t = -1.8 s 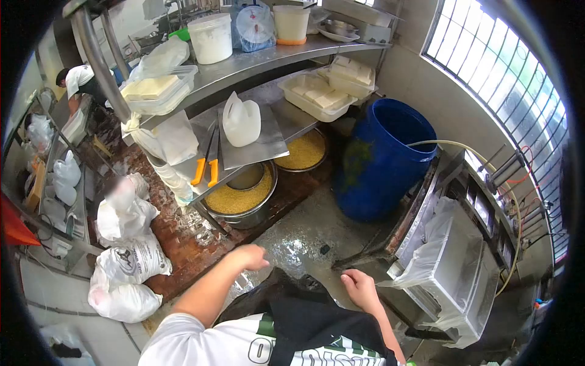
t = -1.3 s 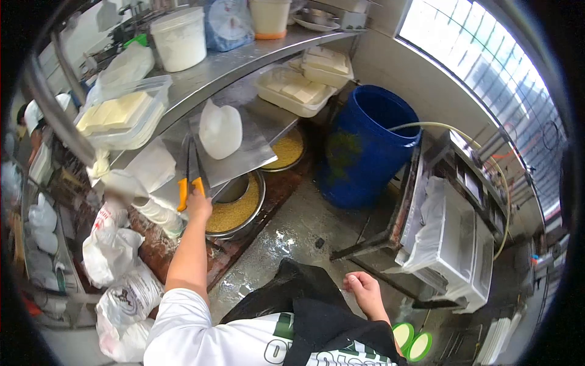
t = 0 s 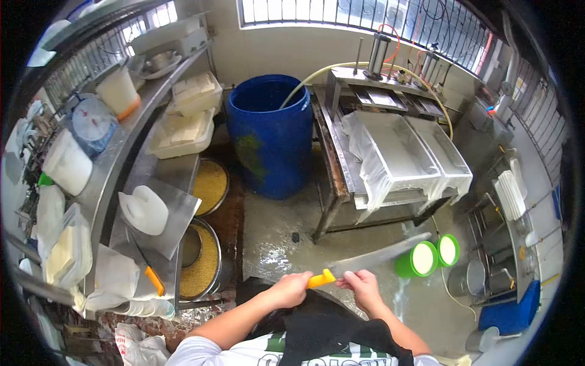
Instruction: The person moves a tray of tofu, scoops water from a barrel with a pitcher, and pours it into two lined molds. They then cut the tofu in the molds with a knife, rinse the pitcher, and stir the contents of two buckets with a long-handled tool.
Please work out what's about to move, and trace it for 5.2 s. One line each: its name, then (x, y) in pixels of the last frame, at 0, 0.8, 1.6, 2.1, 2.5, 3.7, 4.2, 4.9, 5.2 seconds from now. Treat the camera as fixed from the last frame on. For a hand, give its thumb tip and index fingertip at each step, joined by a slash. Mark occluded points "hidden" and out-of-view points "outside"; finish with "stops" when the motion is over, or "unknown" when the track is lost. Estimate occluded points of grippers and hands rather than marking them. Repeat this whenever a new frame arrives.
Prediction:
long knife with yellow handle: (367, 260) (452, 328) (496, 293) (507, 275) (518, 276) (525, 279) (525, 281) (509, 269) (490, 261)
left hand: (304, 286)/(311, 276) (424, 318)/(421, 309) (475, 298)/(470, 293) (488, 280)/(484, 277) (501, 283)/(497, 279) (509, 288)/(505, 286) (510, 288)/(505, 287) (492, 280)/(489, 278) (475, 269)/(472, 269)
right hand: (345, 273)/(339, 277) (424, 338)/(422, 336) (508, 307)/(509, 305) unknown

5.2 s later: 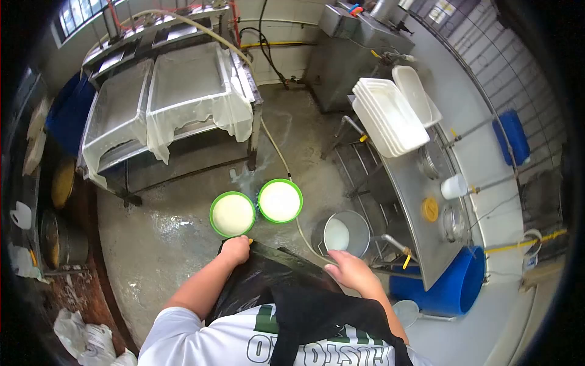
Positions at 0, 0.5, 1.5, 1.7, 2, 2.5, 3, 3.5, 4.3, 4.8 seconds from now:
long knife with yellow handle: (251, 241) (229, 244) (229, 220) (227, 218) (226, 219) (221, 215) (226, 209) (254, 203) (284, 193) (284, 209)
left hand: (244, 246)/(243, 244) (232, 256)/(230, 256) (227, 233)/(224, 236) (226, 230)/(222, 232) (227, 228)/(223, 231) (220, 227)/(217, 230) (226, 218)/(224, 221) (250, 218)/(246, 220) (285, 204)/(281, 205) (280, 228)/(273, 230)
right hand: (327, 268)/(330, 251) (305, 244)/(304, 232) (293, 233)/(292, 226) (286, 239)/(285, 234) (281, 246)/(281, 241) (278, 245)/(279, 240) (278, 247)/(279, 244) (294, 244)/(294, 240) (323, 241)/(322, 239) (326, 225)/(323, 223)

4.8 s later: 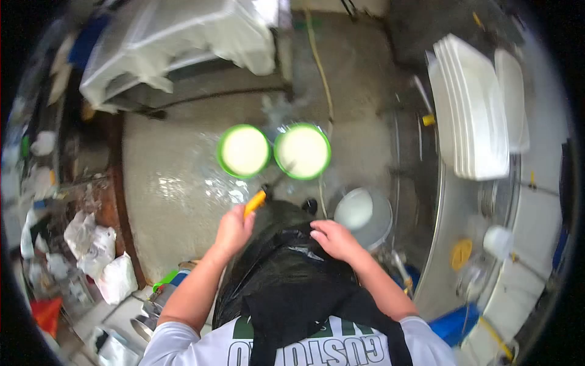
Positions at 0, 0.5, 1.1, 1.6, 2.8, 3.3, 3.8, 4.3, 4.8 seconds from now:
long knife with yellow handle: (270, 188) (196, 221) (108, 256) (108, 264) (58, 223) (52, 222) (47, 219) stops
left hand: (253, 212)/(246, 211) (197, 278)/(183, 261) (138, 305)/(140, 299) (114, 311)/(110, 312) (60, 253)/(64, 259) (45, 257)/(50, 264) (46, 246)/(49, 249) (47, 249)/(49, 247) (51, 239)/(51, 241)
right hand: (314, 232)/(315, 223) (198, 259)/(197, 256) (128, 271)/(134, 271) (120, 276)/(121, 270) (64, 226)/(68, 223) (55, 224)/(57, 222) (50, 219)/(53, 217) (50, 219)/(53, 215) (52, 223)/(54, 222)

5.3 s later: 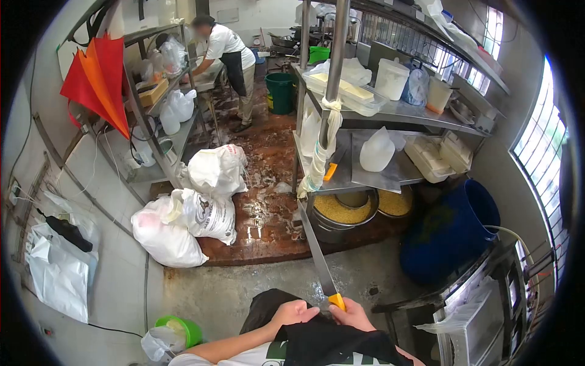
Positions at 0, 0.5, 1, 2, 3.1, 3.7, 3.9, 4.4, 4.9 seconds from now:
long knife with yellow handle: (319, 259) (312, 259) (312, 262) (300, 273) (294, 269) (283, 267) (280, 272) (278, 268) (277, 274)
left hand: (320, 308)/(300, 316) (315, 307)/(296, 317) (304, 293)/(298, 296) (311, 315)/(306, 310) (298, 313)/(295, 313) (284, 302)/(274, 307) (274, 306)/(268, 306) (258, 314)/(249, 312) (262, 317)/(257, 308)
right hand: (330, 305)/(330, 305) (326, 305)/(329, 309) (325, 308)/(327, 311) (328, 307)/(335, 295) (323, 315)/(331, 302) (312, 311)/(318, 299) stops

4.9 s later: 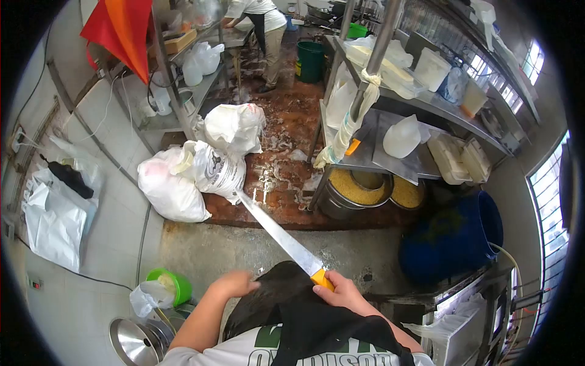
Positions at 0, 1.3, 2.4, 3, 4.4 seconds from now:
long knife with yellow handle: (286, 242) (292, 238) (296, 227) (294, 229) (285, 248)
left hand: (261, 286)/(256, 275) (300, 286)/(292, 287) (303, 282)/(294, 285) (308, 281)/(296, 286) (303, 291)/(289, 289)

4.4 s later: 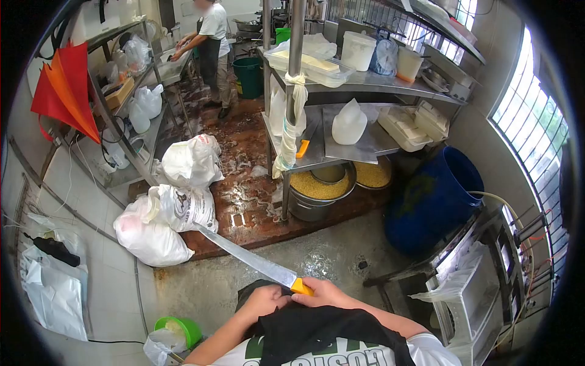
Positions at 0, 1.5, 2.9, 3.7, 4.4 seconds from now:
long knife with yellow handle: (256, 263) (267, 265) (408, 353) outside outside
left hand: (288, 297)/(275, 299) (277, 303)/(269, 302) outside outside outside
right hand: (295, 295)/(299, 286) (300, 296)/(310, 293) outside outside outside

